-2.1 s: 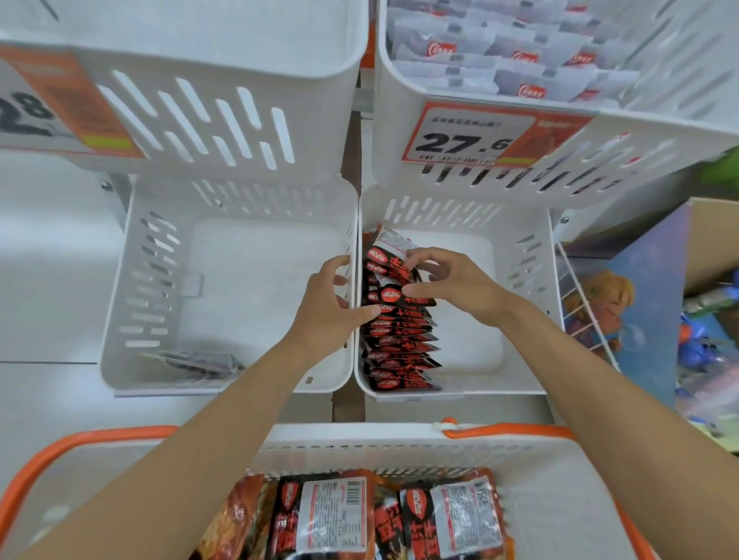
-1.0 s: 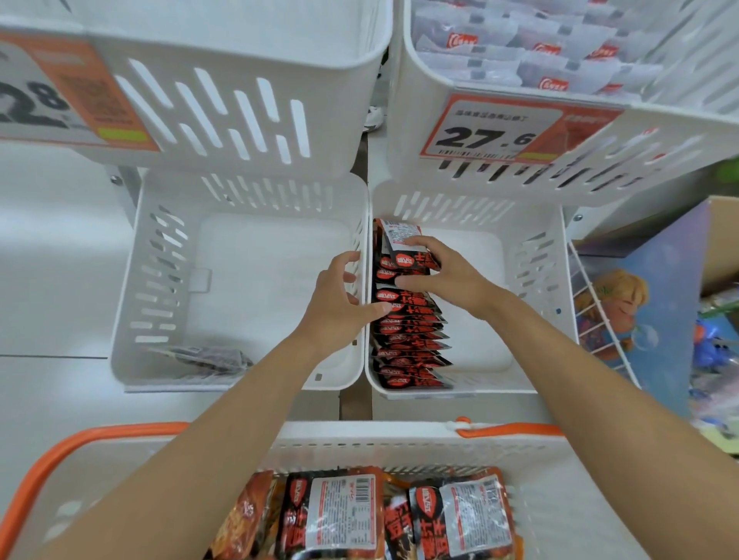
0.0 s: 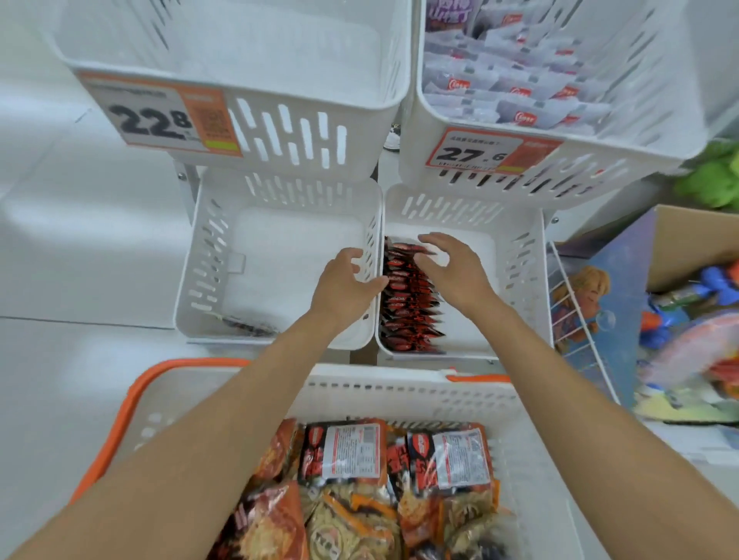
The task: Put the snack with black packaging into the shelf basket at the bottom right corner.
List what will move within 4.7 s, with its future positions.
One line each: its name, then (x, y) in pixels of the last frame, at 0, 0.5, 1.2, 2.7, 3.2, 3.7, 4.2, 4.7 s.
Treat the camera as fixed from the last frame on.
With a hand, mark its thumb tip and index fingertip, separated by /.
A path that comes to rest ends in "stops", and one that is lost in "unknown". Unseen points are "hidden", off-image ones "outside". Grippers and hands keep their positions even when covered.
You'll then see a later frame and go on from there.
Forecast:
bunch of black snack packets: (344, 451) (344, 451) (236, 420) (330, 439) (383, 396) (471, 241) (408, 238) (412, 239)
left hand: (386, 272)/(363, 249) (282, 518)/(275, 490) (234, 493)/(225, 475) (299, 458)/(304, 437) (378, 447)/(391, 387) (380, 303)/(361, 261) (384, 297)/(373, 258) (384, 296)/(372, 257)
right hand: (418, 254)/(418, 239) (380, 487)/(372, 449) (295, 481)/(292, 463) (348, 474)/(344, 469) (396, 447)/(380, 384) (485, 256)/(485, 234) (399, 243)/(409, 227) (396, 252)/(426, 221)

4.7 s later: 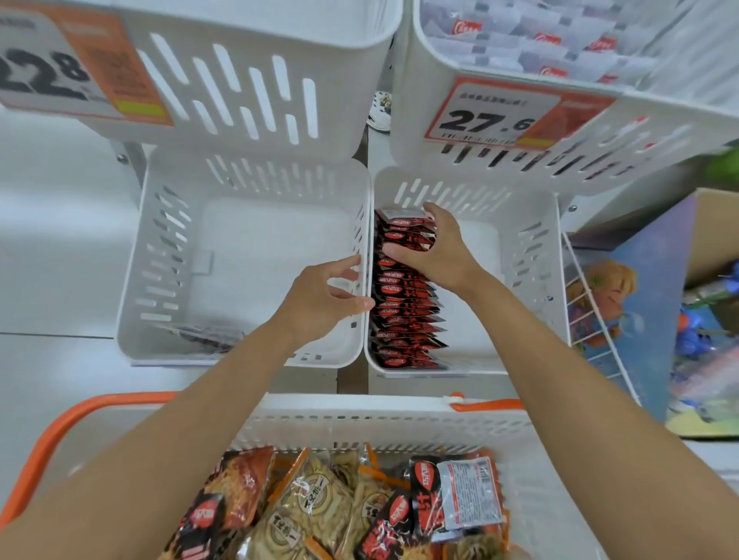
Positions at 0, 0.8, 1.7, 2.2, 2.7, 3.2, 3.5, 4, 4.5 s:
bunch of black snack packets: (387, 531) (387, 531) (317, 512) (253, 515) (127, 534) (145, 528) (244, 539) (478, 365) (459, 351)
left hand: (373, 300)/(360, 254) (358, 436)/(351, 397) outside outside/(266, 525) outside/(95, 542) outside/(126, 501) outside/(265, 555) (464, 425)/(444, 332) (412, 361)/(367, 262)
right hand: (388, 247)/(422, 210) (439, 408)/(445, 368) (444, 519)/(429, 462) (422, 482)/(407, 486) outside (345, 539)/(340, 518) outside/(288, 534) (499, 402)/(494, 350) (463, 362)/(458, 344)

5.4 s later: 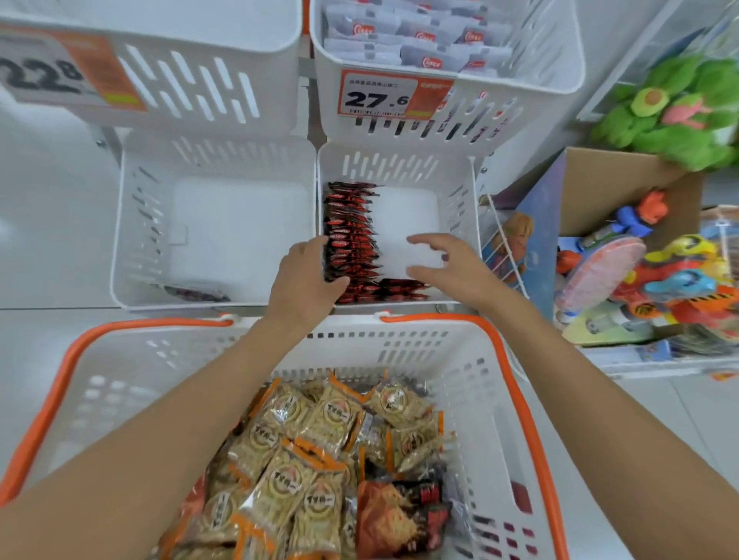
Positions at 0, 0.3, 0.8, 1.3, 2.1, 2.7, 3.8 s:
bunch of black snack packets: hidden hidden hidden (268, 473) (242, 454) (282, 455) (405, 292)
left hand: (347, 276)/(324, 236) (345, 376)/(339, 341) (342, 530)/(345, 447) (284, 484)/(267, 441) (260, 465)/(244, 430) (255, 464)/(247, 426) (394, 321)/(376, 270)
right hand: (406, 268)/(405, 240) (384, 430)/(387, 422) (355, 504)/(348, 505) (391, 528)/(356, 476) outside (324, 428)/(324, 439) (418, 302)/(417, 283)

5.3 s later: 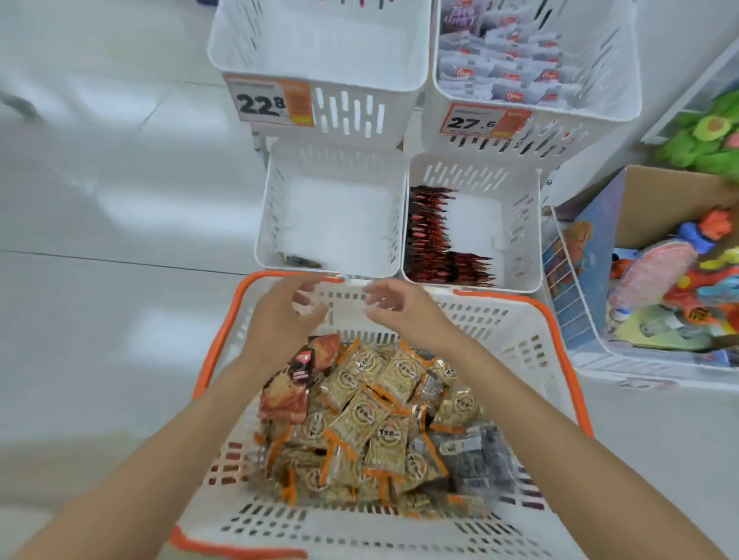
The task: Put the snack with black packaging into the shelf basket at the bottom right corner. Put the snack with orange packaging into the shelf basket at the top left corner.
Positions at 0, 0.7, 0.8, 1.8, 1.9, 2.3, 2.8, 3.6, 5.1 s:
bunch of black snack packets: (290, 382) (264, 344) (244, 343) (385, 312) (405, 303) (510, 206) (461, 252) stops
bunch of orange snack packets: hidden hidden hidden hidden hidden hidden hidden (397, 373) (331, 364)
left hand: (326, 305)/(322, 282) (263, 343)/(250, 315) (248, 339)/(238, 319) (390, 325)/(388, 289) (405, 315)/(410, 282) (439, 264)/(405, 211) (417, 289)/(393, 221) (390, 309)/(390, 283) (343, 374)/(330, 339)
right hand: (364, 310)/(361, 294) (300, 358)/(284, 337) (314, 370)/(291, 342) (392, 316)/(400, 272) (417, 304)/(436, 246) (530, 210)/(530, 195) (460, 259)/(461, 253) (424, 317)/(420, 309) (342, 348)/(343, 351)

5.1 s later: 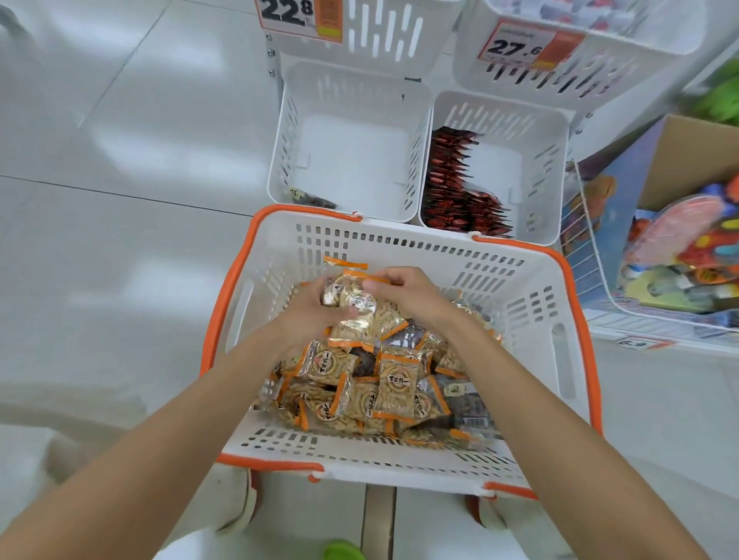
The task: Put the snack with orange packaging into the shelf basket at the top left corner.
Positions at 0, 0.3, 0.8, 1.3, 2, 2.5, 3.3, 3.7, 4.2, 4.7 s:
bunch of orange snack packets: (351, 298) (325, 292) (370, 226) (330, 61) outside outside hidden hidden hidden hidden
bunch of orange snack packets: hidden hidden hidden hidden hidden hidden (349, 320) (386, 332) (328, 315) (353, 303)
left hand: (362, 308)/(349, 276) (330, 296)/(312, 267) (363, 208)/(370, 212) (323, 131)/(337, 74) (287, 12)/outside outside (341, 296)/(337, 278) (387, 351)/(385, 316) (331, 329)/(325, 305) (370, 309)/(327, 293)
right hand: (363, 284)/(362, 288) (381, 331)/(388, 317) (362, 246)/(387, 217) (328, 74)/(336, 29) outside outside (391, 351)/(402, 323) (401, 335)/(408, 326) (391, 367)/(394, 352) (375, 312)/(379, 307)

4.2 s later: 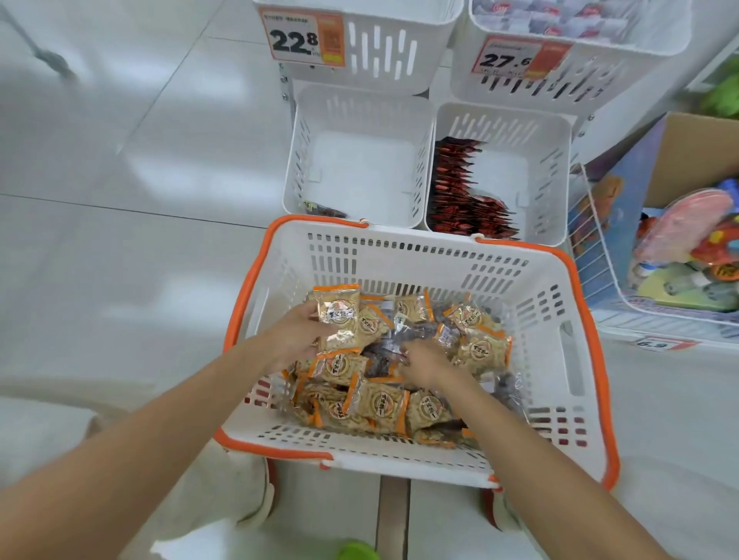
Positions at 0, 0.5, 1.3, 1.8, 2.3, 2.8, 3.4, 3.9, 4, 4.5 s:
bunch of orange snack packets: (337, 316) (359, 304) (327, 288) (320, 297) (363, 264) (310, 92) outside outside outside outside
left hand: (340, 330)/(335, 308) (374, 309)/(337, 297) (329, 288)/(324, 278) (320, 293)/(314, 282) (379, 275)/(369, 260) (320, 140)/(310, 90) (300, 18)/outside (300, 18)/outside (299, 18)/outside (320, 73)/(282, 38)
right hand: (401, 369)/(404, 355) (380, 312)/(386, 308) (415, 296)/(396, 297) (382, 349)/(395, 326) (365, 256)/(381, 243) (319, 117)/(310, 78) (277, 1)/(296, 9) (289, 12)/outside (287, 14)/outside (356, 44)/(355, 24)

